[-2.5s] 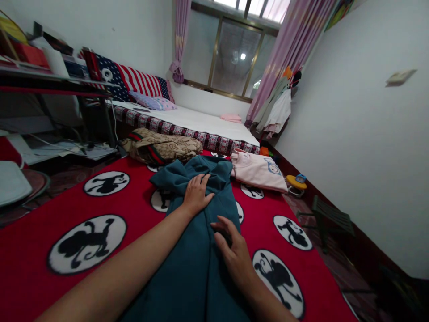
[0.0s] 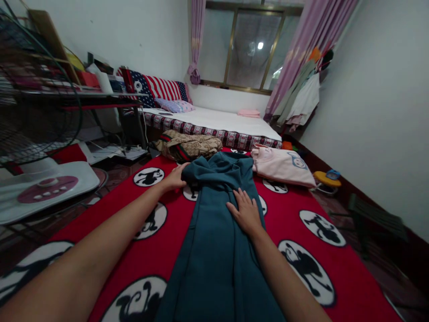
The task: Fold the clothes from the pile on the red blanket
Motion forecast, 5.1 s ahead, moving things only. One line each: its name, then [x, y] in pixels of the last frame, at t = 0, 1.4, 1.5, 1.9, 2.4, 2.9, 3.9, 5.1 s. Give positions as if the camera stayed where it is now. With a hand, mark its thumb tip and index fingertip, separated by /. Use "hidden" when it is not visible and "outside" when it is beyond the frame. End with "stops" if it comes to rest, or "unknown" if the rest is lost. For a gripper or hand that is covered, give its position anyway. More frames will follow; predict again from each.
teal blazer: [218, 228] [225, 228] [226, 227] [232, 225] [230, 214] [229, 229] [226, 248] [226, 239]
left hand: [186, 181]/[192, 162] [234, 216]/[237, 203] [236, 215]/[238, 201] [237, 215]/[238, 203] [238, 217]/[240, 201] [238, 216]/[239, 201] [235, 220]/[236, 203] [253, 315]/[262, 288]
right hand: [228, 203]/[234, 191] [247, 198]/[245, 192] [253, 196]/[249, 192] [251, 176]/[250, 176] [246, 168]/[247, 166] [248, 186]/[245, 174] [252, 286]/[234, 271] outside

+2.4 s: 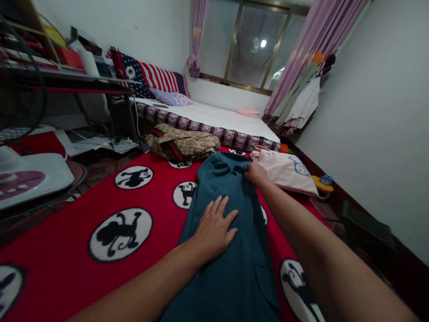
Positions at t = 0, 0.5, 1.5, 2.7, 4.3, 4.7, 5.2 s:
teal blazer: [227, 224] [225, 243] [222, 273] [224, 269] [224, 186] [225, 226] [222, 222]
left hand: [236, 230]/[239, 211] [237, 229]/[237, 210] [233, 234]/[234, 213] outside [211, 183]/[203, 178] [192, 238]/[194, 205] [207, 212]/[205, 214]
right hand: [246, 172]/[247, 169] [248, 192]/[244, 179] outside/[233, 316] outside unknown

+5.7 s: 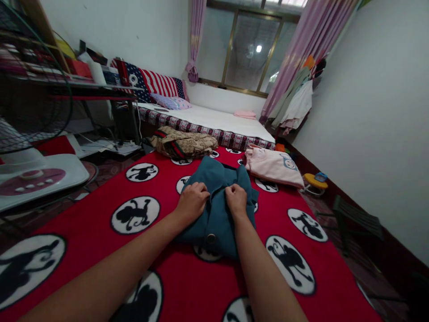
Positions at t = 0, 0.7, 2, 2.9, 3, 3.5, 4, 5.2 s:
teal blazer: [217, 206] [220, 209] [220, 205] [219, 207] [220, 207] [221, 209] [215, 204] [232, 210]
left hand: [207, 196]/[209, 199] [219, 190]/[223, 190] [202, 181]/[204, 173] [200, 179]/[197, 170] [200, 180]/[200, 171] [205, 178]/[203, 167] [199, 180]/[197, 173] [228, 219]/[220, 199]
right hand: [229, 188]/[228, 192] [230, 182]/[232, 182] [251, 189]/[248, 182] [249, 186]/[254, 176] [249, 188]/[254, 177] [257, 190]/[254, 182] [232, 193]/[232, 186] [231, 185]/[233, 179]

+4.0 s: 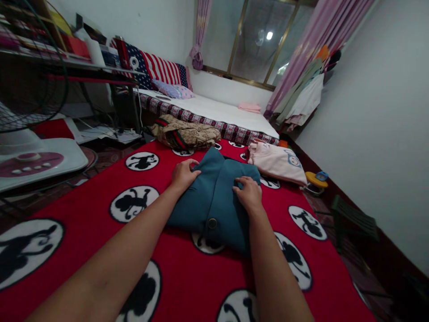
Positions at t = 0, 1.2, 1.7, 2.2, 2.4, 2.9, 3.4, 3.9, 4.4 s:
teal blazer: [216, 197] [234, 204] [246, 183] [246, 218] [247, 223] [239, 223] [244, 225] [244, 228] [245, 229]
left hand: [200, 172]/[199, 165] [229, 213]/[222, 193] [213, 202]/[227, 183] [223, 240]/[237, 236] [230, 293]/[235, 262] [215, 212]/[209, 194] [213, 223]/[215, 223] [243, 221]/[239, 198] [244, 229]/[240, 208]
right hand: [234, 187]/[235, 181] [234, 179]/[235, 173] [256, 164]/[264, 158] unknown

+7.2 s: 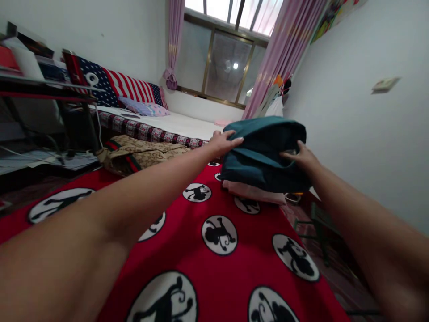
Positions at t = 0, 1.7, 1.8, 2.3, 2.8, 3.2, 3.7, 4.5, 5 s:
teal blazer: [265, 154] [255, 177] stops
beige monogram-patterned jacket: [144, 154] [154, 157] [152, 157] [155, 211] [157, 209] [174, 223] [192, 222] [192, 227] [186, 252]
left hand: [242, 141]/[234, 133] [166, 150]/[158, 148] [161, 151]/[154, 149] outside/[170, 312] [189, 281]/[202, 266] outside [165, 248]/[162, 212] [170, 240]/[168, 216] [151, 251]/[146, 217]
right hand: [280, 151]/[296, 139] [221, 220]/[224, 211] [222, 219]/[224, 210] [246, 225]/[241, 221] [262, 237]/[246, 226] [226, 252]/[251, 216] [296, 253]/[300, 242] outside/[191, 313] [166, 257]/[165, 210]

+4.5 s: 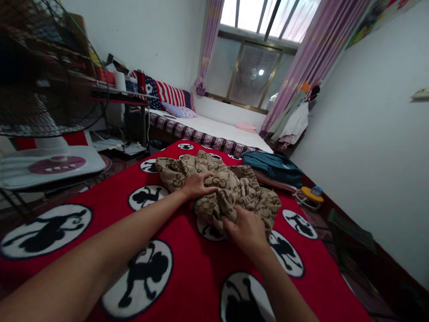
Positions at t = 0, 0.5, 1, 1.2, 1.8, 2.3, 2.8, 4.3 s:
beige monogram-patterned jacket: [225, 191] [219, 203] [226, 191] [227, 196] [223, 221] [212, 224] [209, 223] [207, 217]
left hand: [217, 188]/[214, 177] [208, 190]/[207, 171] [204, 181]/[201, 166] [207, 184]/[204, 171] [178, 160]/[176, 162] [172, 162]/[175, 146] [185, 184]/[192, 175] [146, 172]/[152, 171]
right hand: [224, 218]/[231, 218] [217, 193]/[216, 169] [237, 144]/[242, 138] [242, 178]/[246, 167] [265, 230]/[269, 237] [236, 192]/[238, 192] [230, 193]/[229, 189] [260, 228]/[259, 215]

